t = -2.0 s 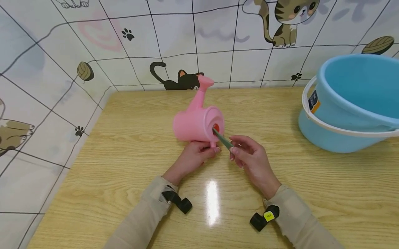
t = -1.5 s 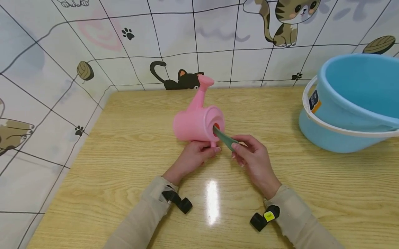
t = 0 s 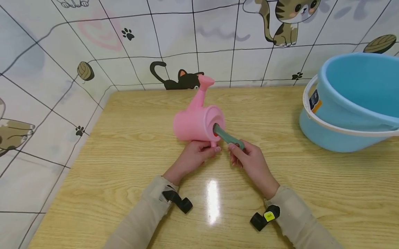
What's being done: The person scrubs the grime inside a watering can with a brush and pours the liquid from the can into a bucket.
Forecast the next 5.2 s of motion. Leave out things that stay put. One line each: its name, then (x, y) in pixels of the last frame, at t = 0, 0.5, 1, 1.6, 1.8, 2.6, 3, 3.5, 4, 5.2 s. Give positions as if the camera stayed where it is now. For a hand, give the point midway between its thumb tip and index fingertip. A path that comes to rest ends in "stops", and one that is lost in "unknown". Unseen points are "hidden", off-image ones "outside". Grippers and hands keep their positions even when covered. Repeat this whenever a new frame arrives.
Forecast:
right hand: (233, 149) (240, 144) (235, 150) (236, 151) (237, 152) (242, 149) (241, 149) (241, 148) (245, 147) (249, 147)

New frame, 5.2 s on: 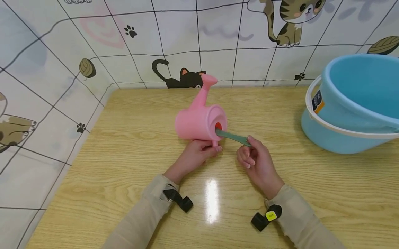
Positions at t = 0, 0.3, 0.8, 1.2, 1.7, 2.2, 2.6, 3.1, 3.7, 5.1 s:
right hand: (252, 147) (254, 146) (255, 145) (254, 145) (254, 146) (245, 148) (236, 154) (237, 155) (236, 154) (234, 148)

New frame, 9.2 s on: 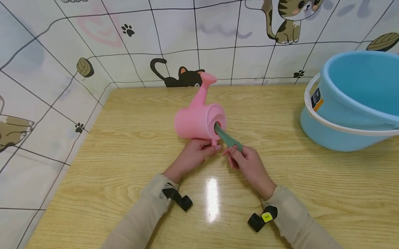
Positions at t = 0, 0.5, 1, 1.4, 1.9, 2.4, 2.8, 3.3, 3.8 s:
right hand: (230, 151) (231, 150) (235, 143) (233, 143) (233, 145) stops

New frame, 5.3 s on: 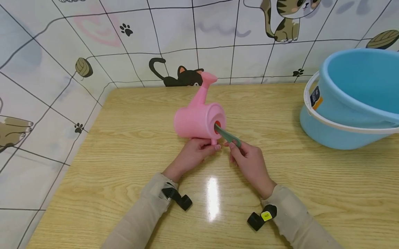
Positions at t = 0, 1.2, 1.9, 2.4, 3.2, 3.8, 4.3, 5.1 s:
right hand: (230, 146) (235, 147) (243, 139) (240, 143) (237, 143) (232, 145) (235, 142) (240, 137)

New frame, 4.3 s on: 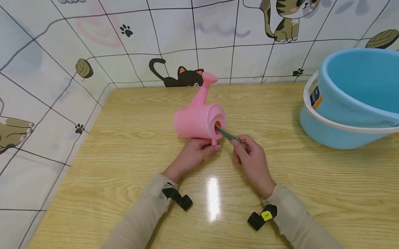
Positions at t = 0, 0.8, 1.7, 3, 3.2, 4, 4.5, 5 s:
pink watering can: (199, 120) (199, 120) (199, 120) (198, 121) (198, 121) (191, 119) stops
green scrub brush: (221, 131) (223, 130) (226, 130) (239, 125) (241, 124) (282, 105) (276, 109) (269, 116)
left hand: (220, 150) (221, 149) (221, 149) (223, 149) (223, 149) (217, 143) (211, 140) (210, 140)
right hand: (235, 142) (240, 137) (249, 132) (267, 128) (268, 127) (318, 110) (301, 114) (280, 120)

